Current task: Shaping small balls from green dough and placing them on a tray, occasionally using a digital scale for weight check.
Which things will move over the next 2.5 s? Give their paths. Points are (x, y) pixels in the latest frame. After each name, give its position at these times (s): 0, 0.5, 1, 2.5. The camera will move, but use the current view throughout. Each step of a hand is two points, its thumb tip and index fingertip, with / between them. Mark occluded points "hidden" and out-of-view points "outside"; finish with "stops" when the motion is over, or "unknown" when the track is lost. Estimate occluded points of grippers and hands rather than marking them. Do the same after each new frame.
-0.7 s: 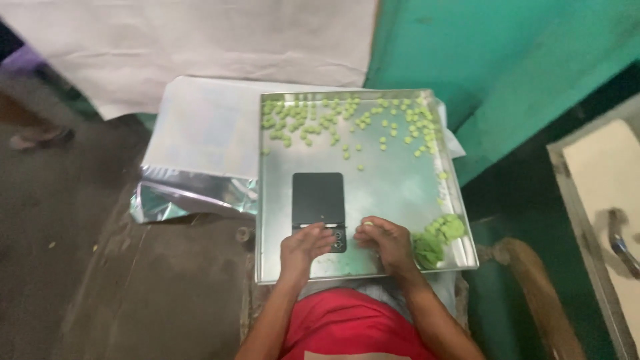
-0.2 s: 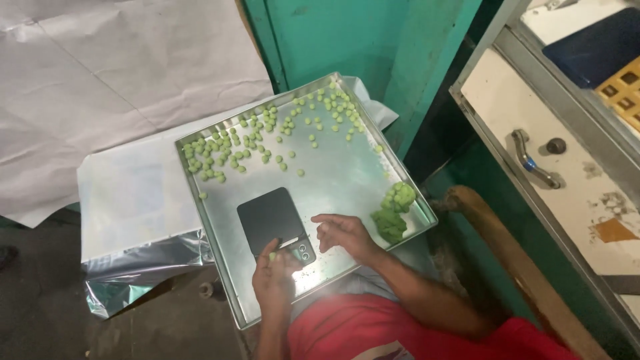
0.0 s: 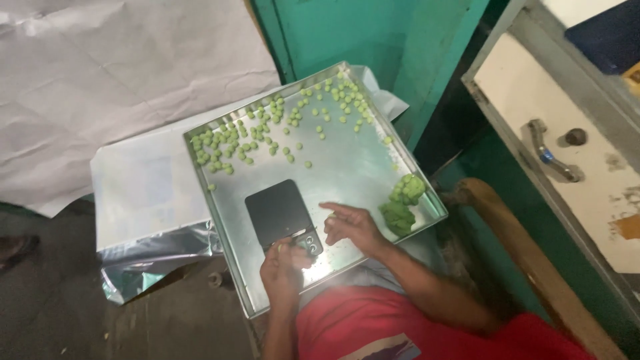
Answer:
left hand: (285, 244)/(293, 241) (276, 249)/(286, 245) (284, 249)/(290, 243) (275, 248)/(274, 234)
right hand: (329, 222)/(321, 211) (328, 224)/(324, 225) stops

